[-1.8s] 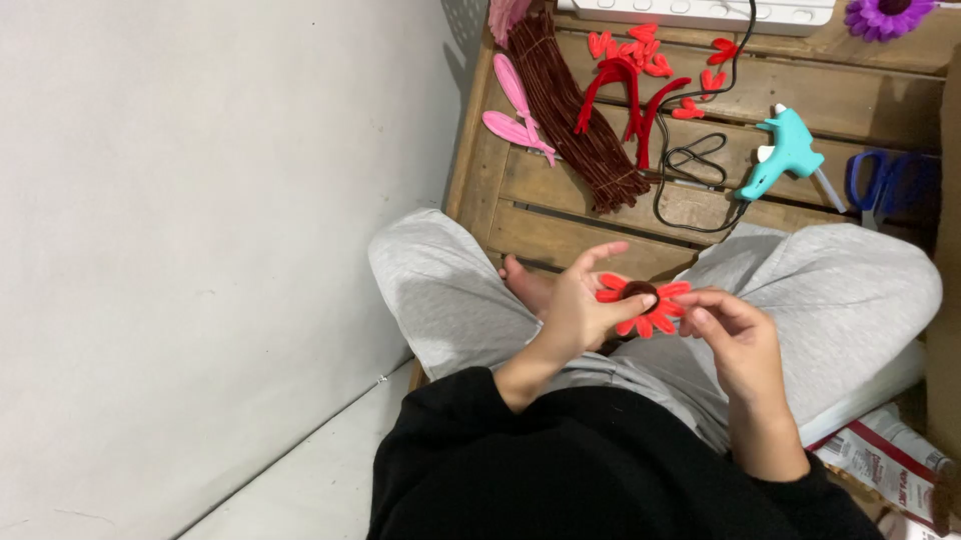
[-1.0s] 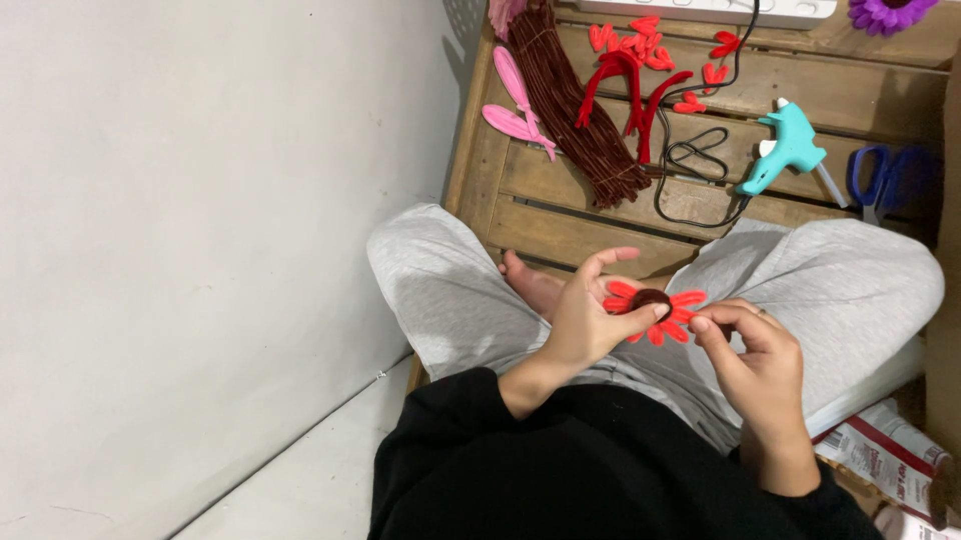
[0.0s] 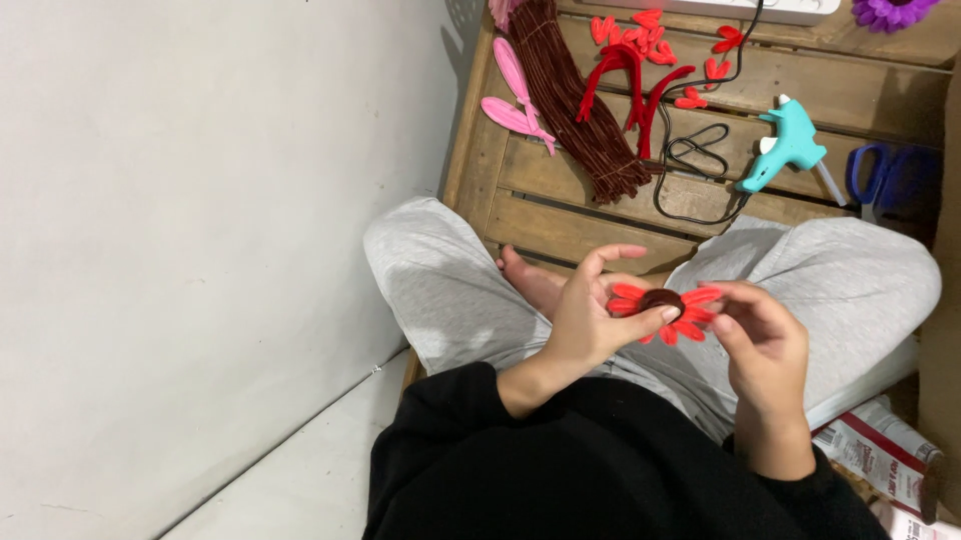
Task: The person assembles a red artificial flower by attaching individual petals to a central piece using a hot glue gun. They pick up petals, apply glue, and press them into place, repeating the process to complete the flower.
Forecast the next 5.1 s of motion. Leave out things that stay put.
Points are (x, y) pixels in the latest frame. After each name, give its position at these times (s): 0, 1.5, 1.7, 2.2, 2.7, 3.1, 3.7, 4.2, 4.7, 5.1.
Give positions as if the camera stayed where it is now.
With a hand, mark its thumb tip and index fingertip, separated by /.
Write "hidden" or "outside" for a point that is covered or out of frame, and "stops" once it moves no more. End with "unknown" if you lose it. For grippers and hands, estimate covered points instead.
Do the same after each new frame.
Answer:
red pipe-cleaner flower with brown center: (662, 309) (657, 316) (659, 321) (628, 315) (631, 276) (661, 250) (646, 270) (637, 280) stops
left hand: (671, 315)/(644, 255) (669, 319)/(644, 251) (672, 327)/(652, 256) (643, 327)/(664, 263) (635, 289)/(650, 218) (567, 197)/(570, 185) (598, 248)/(607, 206) (619, 266)/(621, 224) (633, 267)/(634, 246) (440, 189)/(456, 226)
right hand: (715, 317)/(713, 288) (699, 303)/(703, 325) (705, 308)/(706, 332) (643, 344)/(650, 283) (673, 285)/(667, 256) (664, 264)/(676, 252) (657, 282)/(669, 263) (645, 282)/(654, 270) (631, 290)/(642, 275) (646, 287)/(655, 276)

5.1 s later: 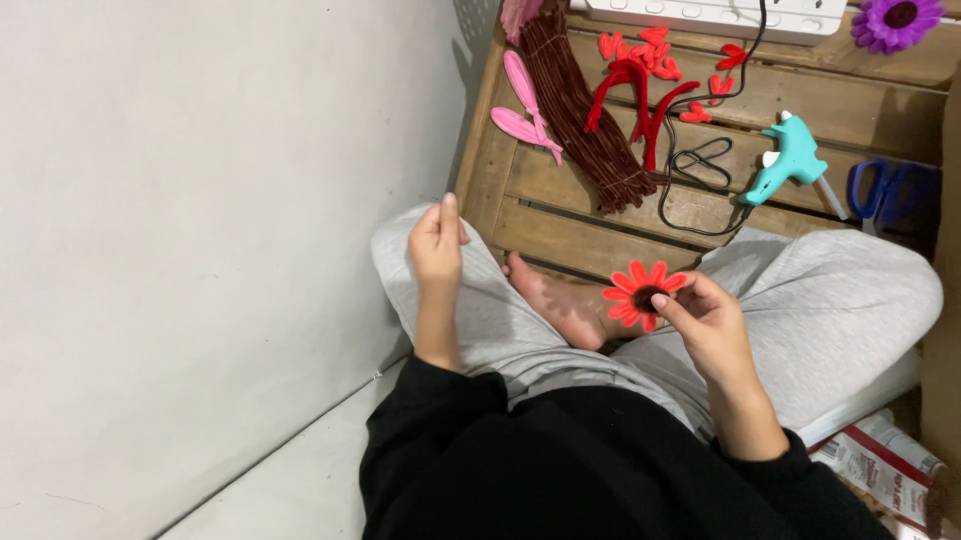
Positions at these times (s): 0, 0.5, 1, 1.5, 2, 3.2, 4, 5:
red pipe-cleaner flower with brown center: (644, 294) (643, 306) (605, 260) (588, 263) (567, 248) (580, 259) stops
turquoise hot glue gun: (791, 158) (791, 158) (788, 154) (812, 137) (675, 259) (662, 270) (661, 273) (673, 249)
left hand: (451, 197)/(466, 233) (604, 337)/(640, 260) (596, 250)/(597, 241) (596, 263)/(590, 231) (573, 256)/(565, 248) (585, 266)/(579, 263) (583, 260)/(579, 256) (587, 256)/(575, 252)
right hand: (652, 297)/(661, 286) (660, 303)/(659, 295) (764, 153)/(791, 171) (766, 172)/(760, 149) (643, 293)/(639, 276) (631, 295)/(651, 290) (632, 296)/(653, 294) (646, 276)/(666, 278)

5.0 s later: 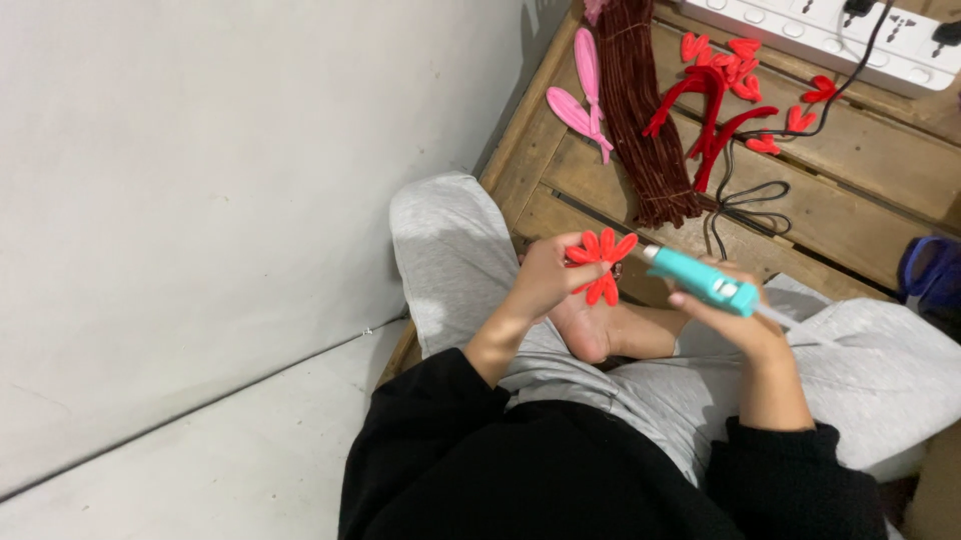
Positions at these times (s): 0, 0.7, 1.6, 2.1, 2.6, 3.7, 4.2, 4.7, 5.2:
red pipe-cleaner flower with brown center: (602, 264) (577, 237) (591, 258) stops
turquoise hot glue gun: (703, 280) (841, 206) (838, 226) stops
red pipe-cleaner petal pair: (743, 48) (743, 48) (732, 42) (691, 82) (651, 279) (670, 424) (682, 429) (665, 430) (678, 377)
left hand: (611, 267)/(600, 260) (579, 238)/(571, 236) (587, 259)/(583, 248) (583, 187)/(581, 181) (642, 296)/(643, 287) (650, 392)/(647, 389) (672, 400)/(662, 403) (665, 409)/(659, 412) (662, 366)/(656, 362)
right hand: (666, 301)/(686, 307) (836, 209)/(842, 216) (737, 74)/(746, 67) (715, 126)/(748, 120) (672, 307)/(715, 308) (756, 432)/(739, 377) (705, 406)/(708, 410) (696, 428)/(707, 421) (705, 382)/(708, 334)

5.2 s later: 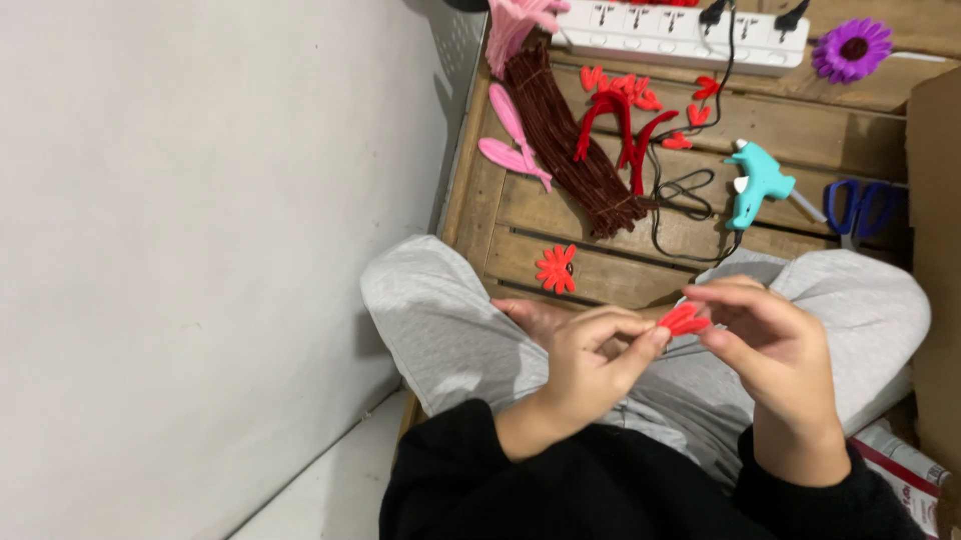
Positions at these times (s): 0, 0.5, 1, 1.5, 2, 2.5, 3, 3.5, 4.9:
red pipe-cleaner flower with brown center: (557, 268) (559, 271) (580, 275) (599, 275) (639, 301) (641, 303) (644, 303) (649, 308) (654, 316)
red pipe-cleaner petal pair: (683, 320) (659, 304) (655, 306) (669, 303) (686, 312) (678, 310) (678, 308) (682, 310) (685, 313)
left hand: (663, 332)/(656, 331) (564, 268)/(539, 256) (584, 273)/(565, 264) (601, 271)/(587, 263) (637, 301)/(635, 299) (642, 303)/(638, 294) (645, 306)/(641, 297) (650, 310)/(646, 304) (651, 317)/(647, 316)
right hand: (705, 335)/(693, 292) (662, 309)/(655, 288) (660, 312)/(656, 293) (675, 311)/(678, 287) (696, 319)/(702, 299) (688, 316)/(697, 298) (679, 318)/(697, 301) (673, 319)/(701, 307) (685, 328)/(699, 283)

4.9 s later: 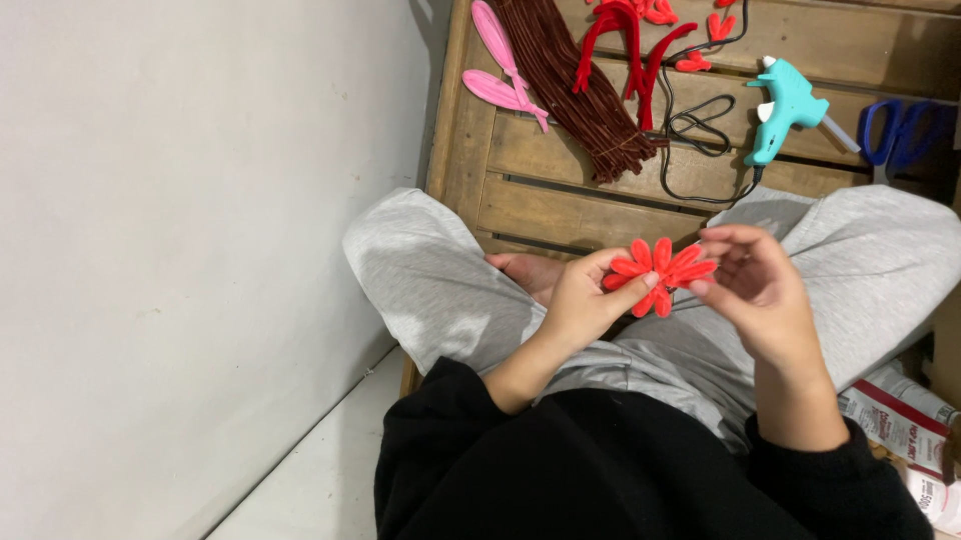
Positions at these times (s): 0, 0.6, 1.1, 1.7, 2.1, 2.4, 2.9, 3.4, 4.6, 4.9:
red pipe-cleaner flower with brown center: (658, 276) (663, 286) (658, 281) (658, 281) (659, 282) (659, 282) (618, 245) (572, 208) (557, 225) (557, 225)
red pipe-cleaner petal pair: (692, 272) (698, 282) (692, 278) (693, 275) (693, 273) (694, 273) (649, 237) (593, 191) hidden hidden
red pipe-cleaner petal pair: outside outside outside outside outside outside outside outside (618, 5) (620, 23)
left hand: (655, 278)/(650, 275) (662, 291)/(665, 279) (655, 282)/(650, 276) (657, 283)/(657, 280) (657, 283)/(657, 286) (656, 284)/(652, 289) (612, 245)/(606, 231) (564, 209)/(555, 202) (530, 215)/(514, 203) (542, 160)/(542, 153)
right hand: (691, 288)/(709, 237) (673, 293)/(684, 245) (695, 287)/(701, 238) (674, 285)/(685, 242) (672, 283)/(683, 239) (673, 285)/(679, 239) (829, 216)/(814, 230) outside (640, 4)/(641, 9) (648, 42)/(644, 47)

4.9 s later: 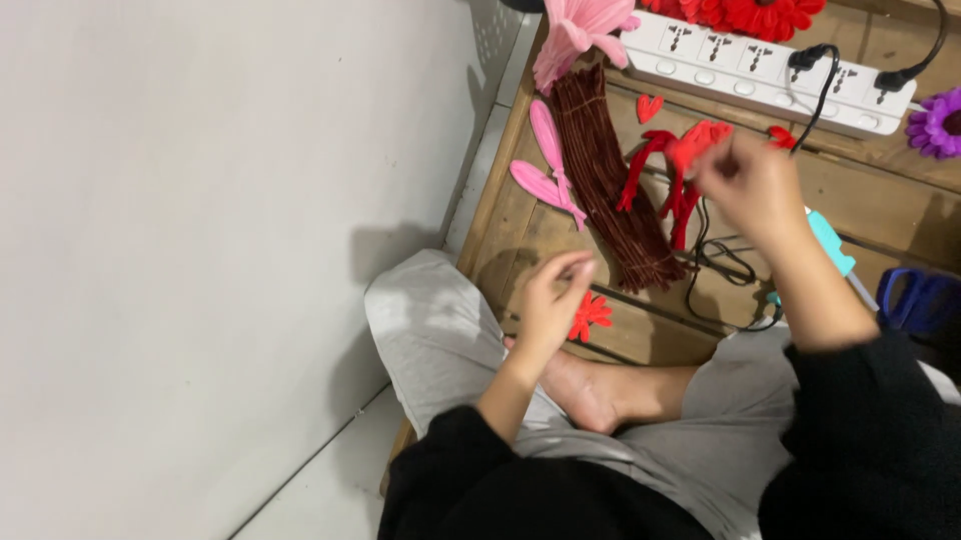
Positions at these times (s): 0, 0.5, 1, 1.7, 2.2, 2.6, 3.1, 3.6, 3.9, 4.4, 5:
red pipe-cleaner flower with brown center: (590, 315) (590, 315) (590, 315) (590, 315) (590, 315) (590, 315) (591, 315) (597, 316) (641, 349) (662, 370) (665, 371)
red pipe-cleaner petal pair: (686, 152) (667, 351) (681, 395) (687, 391) (687, 397) (680, 376) (715, 376) (713, 367) (705, 376) (696, 381) (695, 378)
left hand: (591, 266)/(591, 257) (653, 345)/(656, 346) (667, 384)/(667, 383) (664, 383)/(662, 399) (665, 388)/(660, 407) (660, 385)/(661, 378) (598, 314)/(579, 282) (603, 311)/(590, 309) (641, 348)/(640, 332) (660, 366)/(656, 353) (679, 392)/(659, 352)
right hand: (708, 170)/(703, 174) (697, 362)/(696, 324) (706, 398)/(699, 391) (700, 409)/(710, 404) (702, 411)/(705, 415) (683, 379)/(685, 366) (722, 381)/(725, 373) (722, 372)/(726, 364) (711, 385)/(712, 365) (708, 394)/(718, 376) (703, 389)/(713, 371)

